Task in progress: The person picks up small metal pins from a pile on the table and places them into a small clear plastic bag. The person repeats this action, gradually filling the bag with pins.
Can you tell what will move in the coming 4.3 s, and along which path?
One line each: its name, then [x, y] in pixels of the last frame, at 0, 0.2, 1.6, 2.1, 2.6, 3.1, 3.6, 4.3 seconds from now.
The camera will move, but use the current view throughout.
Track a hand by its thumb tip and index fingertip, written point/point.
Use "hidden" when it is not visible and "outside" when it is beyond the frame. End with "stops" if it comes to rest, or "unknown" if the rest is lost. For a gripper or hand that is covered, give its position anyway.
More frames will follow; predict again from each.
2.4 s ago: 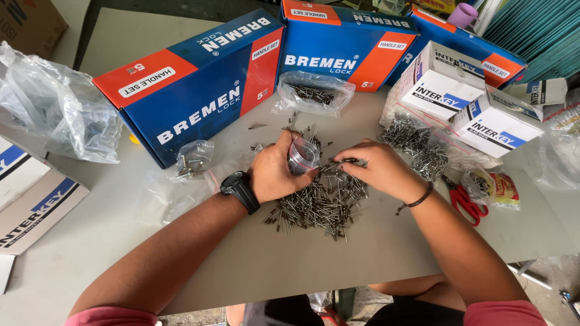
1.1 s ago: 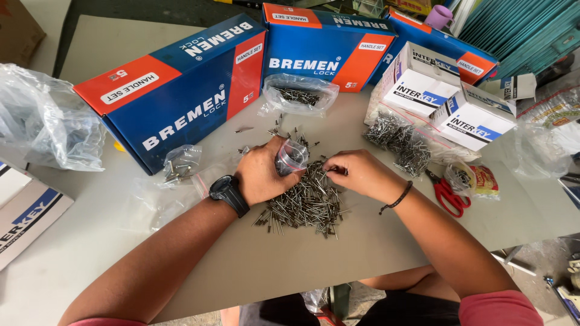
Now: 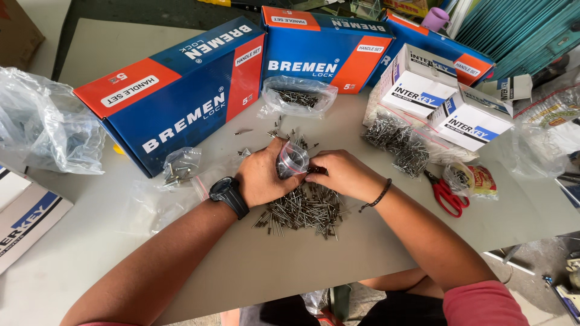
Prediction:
small clear zip bag of pins: [293, 160] [292, 161] [291, 159] [292, 162] [292, 161] [282, 150] [285, 154] [287, 158]
pinch of metal pins: [317, 169] [321, 167] [316, 164] [319, 151] [312, 143] hidden hidden hidden
left hand: [300, 178]/[289, 149] [301, 178]/[289, 150] [299, 177]/[288, 148] [301, 179]/[292, 147] [301, 180]/[291, 148] [299, 165]/[287, 142] [296, 168]/[287, 144] [300, 174]/[288, 145]
right hand: [307, 177]/[306, 168] [315, 174]/[315, 165] [310, 169]/[305, 161] [319, 155]/[318, 150] [317, 143]/[318, 138] [311, 170]/[312, 143] [319, 168]/[315, 165] [301, 146]/[297, 141]

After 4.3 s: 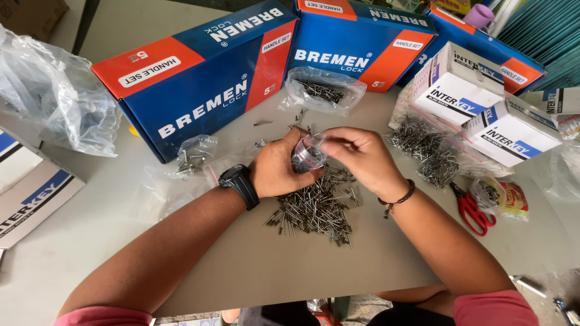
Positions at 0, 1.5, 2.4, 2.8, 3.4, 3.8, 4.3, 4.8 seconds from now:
small clear zip bag of pins: [307, 156] [312, 158] [309, 155] [310, 154] [310, 153] [309, 153] [308, 155] [295, 146]
left hand: [321, 174]/[310, 142] [318, 175]/[311, 147] [318, 172]/[309, 143] [315, 171]/[308, 144] [315, 168]/[307, 144] [314, 170]/[307, 144] [314, 172]/[307, 144] [315, 158]/[288, 129]
right hand: [324, 145]/[320, 139] [353, 136]/[349, 128] [338, 184]/[329, 176] [336, 182]/[327, 175] [344, 178]/[336, 171] [352, 153]/[346, 144] [346, 151]/[342, 128] [325, 177]/[322, 171]

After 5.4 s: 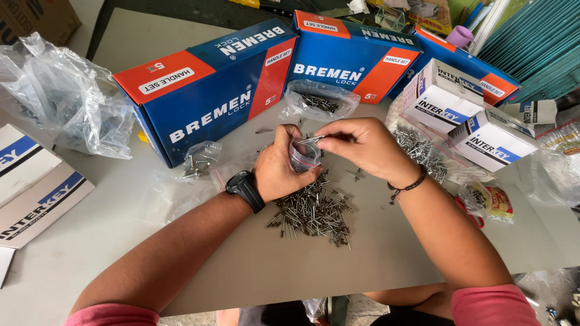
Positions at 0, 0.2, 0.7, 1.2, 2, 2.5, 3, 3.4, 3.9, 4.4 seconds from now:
small clear zip bag of pins: [304, 156] [304, 155] [305, 151] [308, 155] [301, 138] [301, 154] [300, 157] [298, 157] [299, 158] [304, 162]
left hand: [319, 171]/[299, 138] [318, 171]/[298, 137] [321, 173]/[302, 143] [319, 176]/[304, 144] [319, 153]/[300, 123] [320, 155]/[315, 141] [312, 146]/[313, 143] [310, 146]/[309, 141] [313, 146]/[312, 144] [320, 151]/[320, 148]
right hand: [319, 142]/[314, 132] [335, 134]/[327, 124] [324, 180]/[322, 179] [351, 150]/[346, 143] [335, 129]/[328, 128] [324, 143]/[319, 140] [321, 144]/[316, 140] [322, 145]/[318, 141] [323, 149]/[320, 144] [321, 151]/[319, 145]

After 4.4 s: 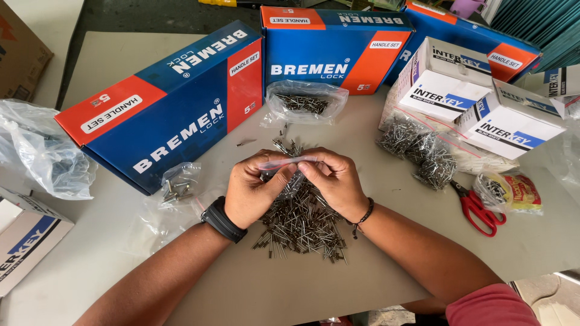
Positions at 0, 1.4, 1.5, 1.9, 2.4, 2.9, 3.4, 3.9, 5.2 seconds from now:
small clear zip bag of pins: [289, 175] [323, 193] [330, 210] [367, 259] [422, 163] stops
empty small clear zip bag: hidden hidden hidden [236, 219] [236, 219] [236, 219] [236, 219] [225, 221] [269, 176]
left hand: [295, 167]/[295, 165] [303, 192]/[310, 191] [304, 218]/[314, 217] [234, 200]/[235, 203] [220, 190]/[212, 190] [231, 214]/[211, 209] [212, 213]/[203, 191] [215, 231]/[213, 236] [285, 179]/[283, 172]
right hand: [301, 164]/[298, 158] [349, 183]/[342, 183] [361, 208]/[355, 207] [404, 266]/[396, 261] [464, 189]/[466, 180] [395, 270]/[393, 257] [396, 275]/[394, 261] [393, 278]/[391, 264] [284, 170]/[285, 160]

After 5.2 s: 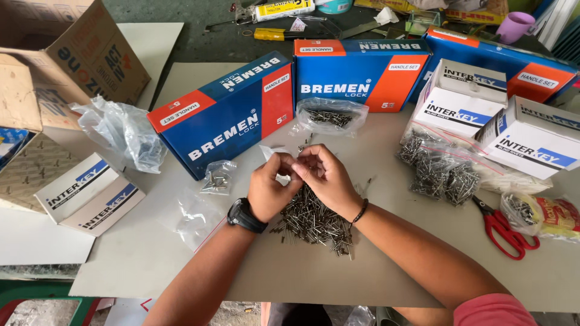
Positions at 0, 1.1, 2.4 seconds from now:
empty small clear zip bag: [280, 165] [296, 175] [282, 162]
left hand: [298, 174]/[296, 166] [300, 187]/[291, 142] [294, 175]/[284, 155]
right hand: [297, 165]/[299, 157] [296, 174]/[294, 169] [319, 194]/[312, 172]

